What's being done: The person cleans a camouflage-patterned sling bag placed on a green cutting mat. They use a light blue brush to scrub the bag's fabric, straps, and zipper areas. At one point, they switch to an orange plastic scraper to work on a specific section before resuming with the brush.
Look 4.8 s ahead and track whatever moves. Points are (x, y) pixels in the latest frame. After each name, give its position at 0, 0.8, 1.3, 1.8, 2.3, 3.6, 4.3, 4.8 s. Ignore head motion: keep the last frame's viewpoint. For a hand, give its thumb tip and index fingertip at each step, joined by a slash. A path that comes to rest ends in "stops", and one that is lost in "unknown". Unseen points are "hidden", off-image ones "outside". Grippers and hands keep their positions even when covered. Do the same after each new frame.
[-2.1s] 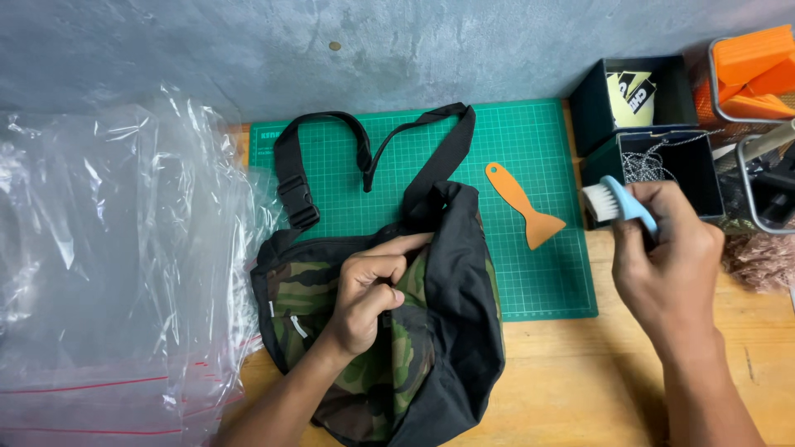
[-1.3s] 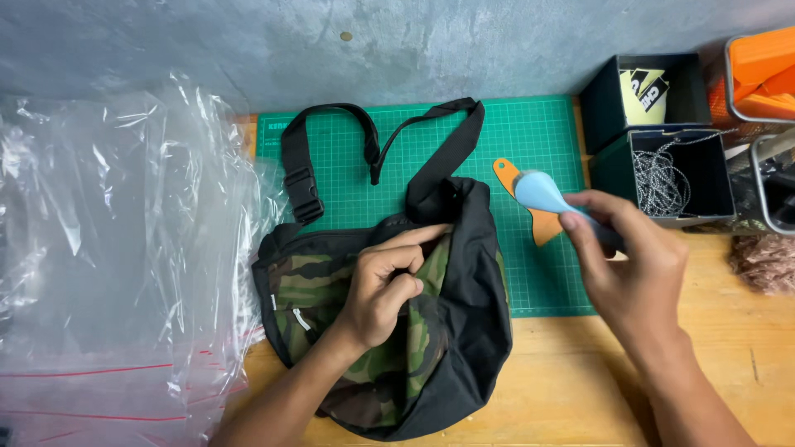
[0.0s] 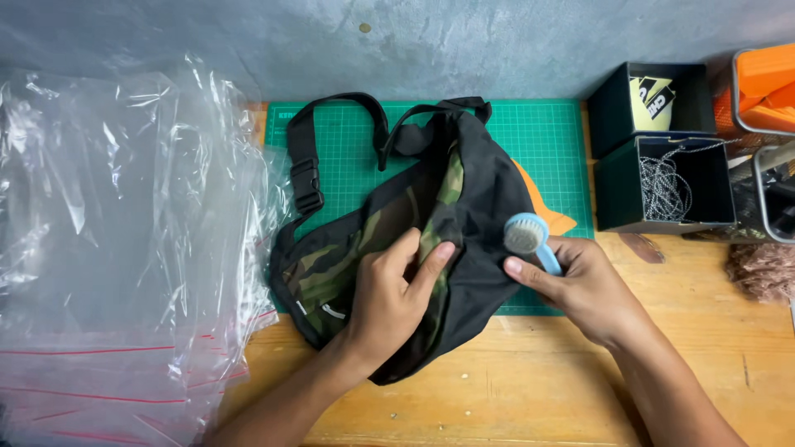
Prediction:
camouflage sling bag with black strap: (420, 248) (410, 264) (412, 261) (412, 265) (410, 260) (453, 242) (444, 247) (446, 248)
light blue brush: (535, 243) (495, 248) (468, 279) (466, 246) (473, 253) (560, 224) (530, 206) (590, 178)
left hand: (447, 245)/(414, 280) (439, 228)/(402, 260) (436, 221)/(411, 249) (434, 223)/(440, 226) (421, 217)/(438, 217) (421, 232)/(406, 262) (429, 230)/(434, 244) (437, 234)/(448, 230)
right hand: (515, 263)/(526, 280) (510, 253)/(509, 248) (478, 282)/(481, 285) (497, 274)/(470, 261) (529, 279)/(485, 261) (541, 230)/(546, 254) (548, 209)/(546, 208) (628, 191)/(620, 187)

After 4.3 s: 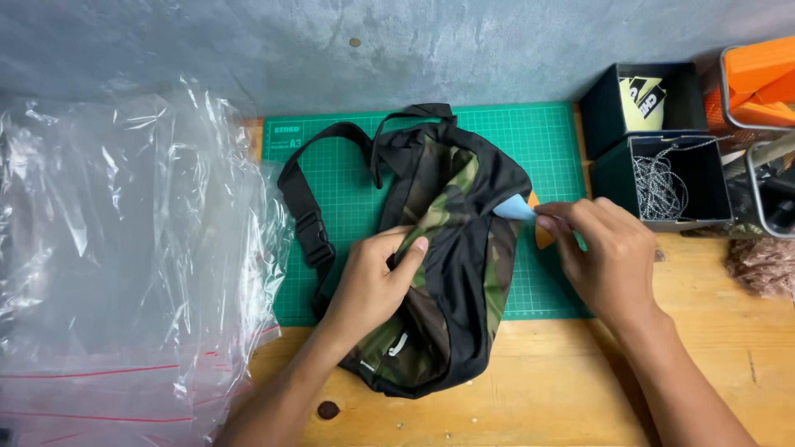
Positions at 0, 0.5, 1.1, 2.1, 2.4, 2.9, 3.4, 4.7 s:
camouflage sling bag with black strap: (441, 255) (442, 256) (443, 256) (462, 224) (450, 218) (446, 213) stops
light blue brush: (524, 211) (582, 181) (574, 179) (589, 204) (547, 212) (533, 246) (483, 298) (531, 227)
left hand: (425, 239)/(431, 252) (433, 243)/(444, 238) (431, 244)/(443, 240) (411, 263)/(371, 299) (390, 241)/(353, 281) (405, 239)/(372, 276) (410, 243)/(381, 280) (398, 229)/(370, 263)
right hand: (543, 214)/(540, 212) (620, 193)/(613, 189) (598, 196)/(593, 186) (534, 248)/(583, 251) (534, 248)/(553, 245) (566, 266)/(557, 269) (465, 337)/(492, 295) (557, 244)/(571, 249)

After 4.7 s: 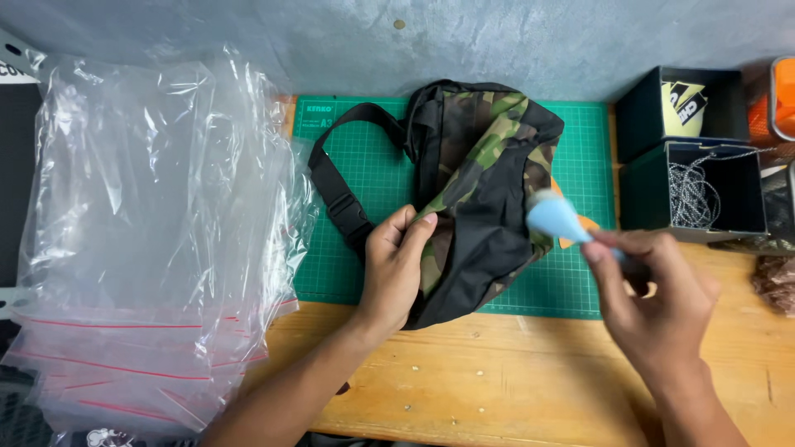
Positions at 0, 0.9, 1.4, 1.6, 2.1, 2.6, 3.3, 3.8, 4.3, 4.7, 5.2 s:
camouflage sling bag with black strap: (478, 201) (493, 226) (503, 232) (507, 228) (483, 220) (483, 223) (478, 208) (497, 206) (493, 201) (510, 189) (497, 184)
light blue brush: (565, 225) (547, 228) (571, 221) (577, 240) (576, 207) (541, 233) (503, 278) (616, 228) (585, 205) (598, 187) (535, 224)
left hand: (429, 216)/(400, 246) (458, 261)/(466, 236) (486, 281)/(463, 291) (482, 269)/(467, 283) (467, 257)/(452, 273) (462, 260)/(440, 273) (453, 231)/(425, 249) (466, 279)/(471, 259) (429, 214)/(427, 214) (471, 251)/(445, 256) (455, 220)/(439, 222)
right hand: (590, 244)/(604, 250) (521, 272)/(564, 192) (565, 245)/(581, 200) (599, 264)/(598, 251) (580, 224)/(608, 220) (545, 244)/(563, 244) (495, 313)/(499, 270) (599, 245)/(605, 252) (578, 215)/(574, 226) (582, 201)/(580, 210) (564, 245)/(554, 237)

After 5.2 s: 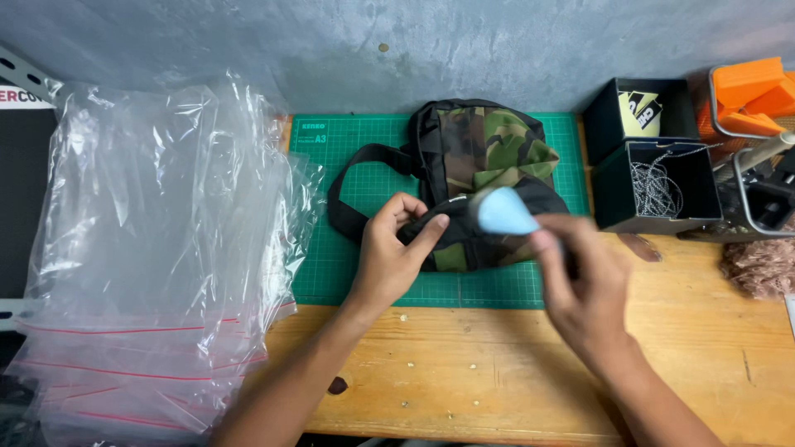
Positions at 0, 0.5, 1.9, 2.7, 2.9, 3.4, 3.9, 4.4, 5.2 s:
camouflage sling bag with black strap: (478, 184) (480, 186) (480, 228) (467, 221) (466, 222) (487, 230) (429, 234) stops
light blue brush: (513, 216) (536, 200) (558, 192) (553, 191) (523, 200) (635, 171) (557, 188) (543, 186) (557, 233)
left hand: (441, 218)/(427, 221) (431, 206)/(422, 236) (428, 369)/(436, 332) (425, 281)/(430, 224) (449, 274)/(461, 215) (431, 285)/(448, 216) (473, 282)/(458, 239) (425, 306)/(444, 253) (369, 291)/(378, 286)
right hand: (540, 234)/(531, 227) (542, 209)/(558, 209) (556, 207)/(559, 218) (509, 223)/(543, 228) (492, 247)/(533, 234) (569, 221)/(622, 218) (528, 220)/(568, 225) (553, 235)/(563, 224) (554, 238)/(566, 242)

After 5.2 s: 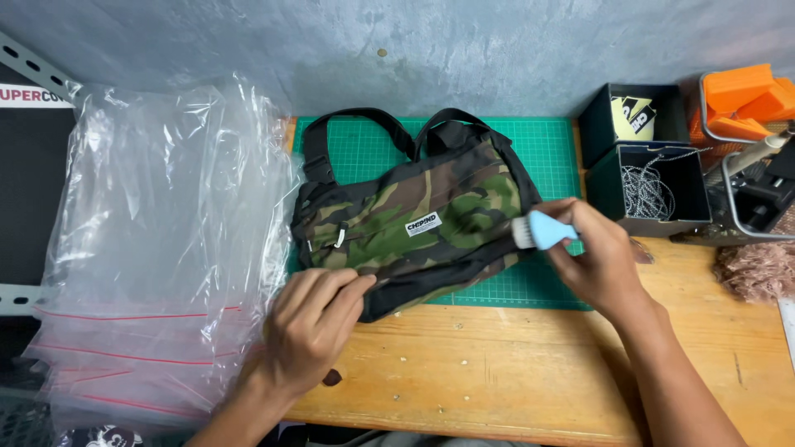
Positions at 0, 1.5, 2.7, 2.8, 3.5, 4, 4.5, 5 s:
camouflage sling bag with black strap: (420, 226) (427, 229) (433, 236) (436, 237) (444, 244) stops
light blue brush: (547, 231) (521, 318) (569, 189) (569, 189) (517, 169) (423, 189) (429, 206) (536, 156)
left hand: (361, 281)/(369, 277) (347, 296)/(367, 289) (431, 322)/(439, 285) (425, 317)/(436, 294) (342, 180)/(332, 181) (324, 187)/(329, 199) (328, 183)/(300, 207) (328, 185)/(323, 199)
right hand: (544, 236)/(554, 240) (536, 287)/(557, 300) (543, 234)/(581, 234) (548, 232)/(584, 234) (534, 185)/(552, 201) (436, 197)/(449, 203) (442, 213)/(454, 225) (549, 166)/(564, 173)

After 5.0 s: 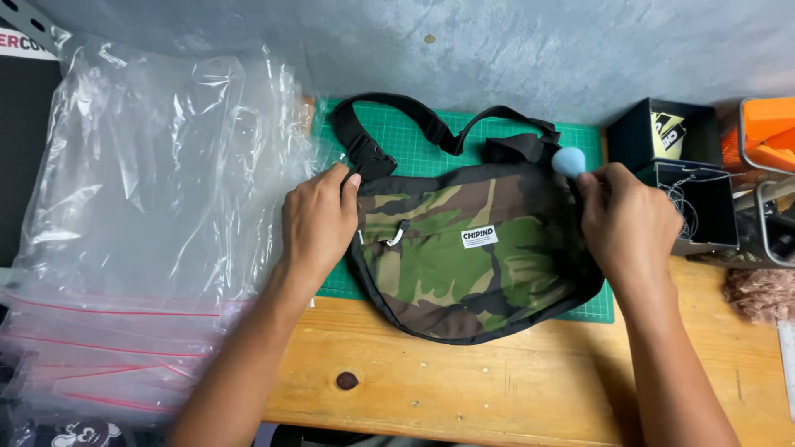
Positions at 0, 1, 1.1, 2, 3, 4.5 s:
camouflage sling bag with black strap: (475, 251) (505, 240) (505, 243) (516, 246) (511, 249) (501, 244)
light blue brush: (571, 165) (403, 234) (416, 219) (451, 171) (437, 189) (452, 178)
left hand: (353, 178)/(344, 192) (368, 175)/(368, 153) (381, 195)/(381, 168) (404, 217)/(398, 187) (400, 197)/(367, 195) (355, 177)/(365, 166)
right hand: (586, 177)/(597, 186) (415, 250)/(402, 232) (418, 238)/(408, 227) (453, 178)/(453, 167) (438, 199)/(442, 187) (448, 189)/(459, 174)

